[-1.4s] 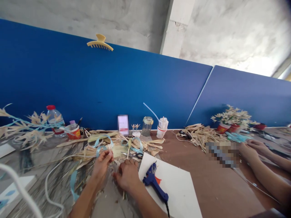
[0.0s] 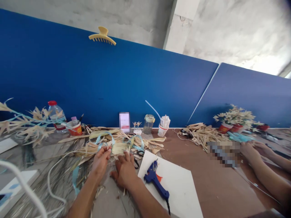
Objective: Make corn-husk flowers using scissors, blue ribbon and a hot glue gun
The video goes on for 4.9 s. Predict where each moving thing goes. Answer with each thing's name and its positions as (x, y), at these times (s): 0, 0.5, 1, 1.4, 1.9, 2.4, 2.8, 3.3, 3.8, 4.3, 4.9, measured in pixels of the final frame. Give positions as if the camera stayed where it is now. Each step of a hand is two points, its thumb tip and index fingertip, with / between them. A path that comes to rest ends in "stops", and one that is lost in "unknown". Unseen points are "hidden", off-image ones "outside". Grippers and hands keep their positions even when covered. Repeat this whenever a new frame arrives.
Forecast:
small corn-husk flower: (110, 148) (116, 151) (117, 154) (120, 155) (117, 150) (120, 150) (121, 152) (122, 153) (124, 151) (124, 153) (125, 154)
left hand: (113, 150)/(110, 148) (119, 151)/(118, 152) (119, 152)/(118, 152) (121, 153)/(119, 154) (117, 150)/(115, 150) (121, 153)/(120, 152) (122, 155)/(121, 154) (123, 156)/(121, 157) (122, 156)/(122, 149) (124, 158)/(125, 154) (124, 159)/(124, 156)
right hand: (110, 173)/(113, 164) (125, 157)/(120, 151) (122, 160)/(117, 153) (124, 158)/(121, 157) (129, 154)/(127, 153) (130, 151)/(128, 151) (130, 152)/(128, 151) (130, 152)/(128, 151) (130, 151)/(128, 150) (129, 153)/(130, 147) (129, 152)/(130, 146)

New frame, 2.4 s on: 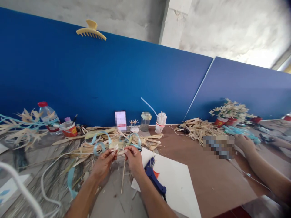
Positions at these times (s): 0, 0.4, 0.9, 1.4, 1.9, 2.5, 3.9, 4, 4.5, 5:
small corn-husk flower: (116, 150) (117, 151) (119, 152) (120, 150) (120, 152) stops
left hand: (117, 152)/(116, 151) (118, 154)/(117, 153) (119, 155)/(117, 156) (118, 155)/(118, 148) (120, 157)/(121, 153) (120, 158)/(120, 155) (121, 157)/(120, 157) (121, 157)/(120, 156) (121, 156)/(119, 155) (121, 156)/(121, 152)

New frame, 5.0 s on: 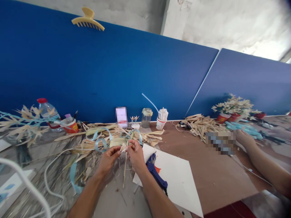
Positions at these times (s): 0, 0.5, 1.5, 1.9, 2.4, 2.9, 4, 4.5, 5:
left hand: (122, 152)/(122, 148) (122, 153)/(122, 151) (122, 151)/(120, 149) (123, 152)/(122, 150) (122, 150)/(120, 151) (122, 151)/(122, 151) (123, 152)/(121, 157) (123, 151)/(123, 157) (122, 153)/(119, 156)
right hand: (128, 147)/(129, 142) (127, 146)/(129, 142) (124, 150)/(124, 153) (123, 151)/(123, 154) (124, 151)/(124, 155) (123, 151)/(123, 155) (121, 153)/(123, 157) (124, 154)/(125, 154) unknown

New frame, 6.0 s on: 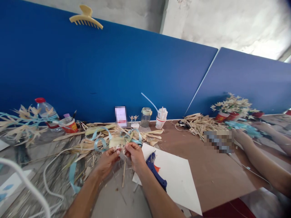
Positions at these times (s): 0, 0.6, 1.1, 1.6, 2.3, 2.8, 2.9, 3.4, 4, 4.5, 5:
small corn-husk flower: (120, 148) (122, 149) (117, 145) (118, 145) (118, 146) (116, 146) (115, 146) (116, 145) (120, 148) stops
left hand: (121, 151)/(120, 149) (117, 147)/(122, 145) (118, 149)/(116, 148) (115, 148)/(119, 146) (118, 149)/(116, 148) (112, 146)/(117, 144) (112, 146)/(116, 145) (116, 148)/(114, 147) (121, 152)/(117, 149) (123, 153)/(121, 149) (124, 153)/(122, 151)

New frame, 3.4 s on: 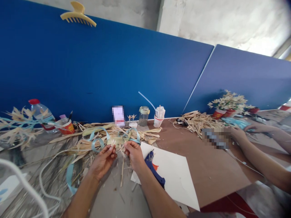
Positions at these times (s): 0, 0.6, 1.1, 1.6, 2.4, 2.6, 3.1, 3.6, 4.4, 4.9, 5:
small corn-husk flower: (113, 145) (118, 148) (119, 148) (120, 148) (120, 149) (121, 149) (119, 150) (116, 147) (111, 148) stops
left hand: (114, 148)/(112, 147) (119, 152)/(114, 149) (121, 153)/(119, 149) (122, 153)/(119, 151) (122, 153)/(120, 152) (122, 153)/(120, 152) (121, 153)/(119, 152) (118, 151)/(117, 151) (113, 151)/(110, 150) stops
right hand: (125, 144)/(125, 146) (124, 144)/(125, 147) (124, 144)/(124, 148) (124, 146)/(124, 149) (124, 147)/(124, 149) (124, 146)/(125, 149) (131, 140)/(130, 144) (131, 140)/(131, 142) (132, 148)/(133, 147) (135, 162)/(133, 162) (137, 161)/(134, 160)

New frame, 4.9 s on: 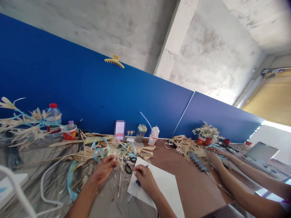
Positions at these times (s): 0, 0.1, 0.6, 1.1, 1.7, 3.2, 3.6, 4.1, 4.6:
small corn-husk flower: (116, 156) (115, 156) (112, 155) (109, 155) (108, 153) (114, 156) (105, 150) stops
left hand: (118, 160)/(115, 159) (117, 159)/(114, 158) (114, 158)/(110, 156) (113, 159)/(110, 158) (110, 156)/(107, 155) (115, 156)/(114, 158) (108, 152)/(105, 152) (108, 152)/(105, 153) (109, 153)/(107, 154)
right hand: (135, 172)/(133, 172) (136, 171)/(134, 170) (133, 165)/(129, 164) (133, 163)/(129, 162) (131, 163)/(128, 162) (124, 157)/(125, 160) (121, 169)/(119, 173) (120, 173)/(120, 177) (124, 165)/(120, 159)

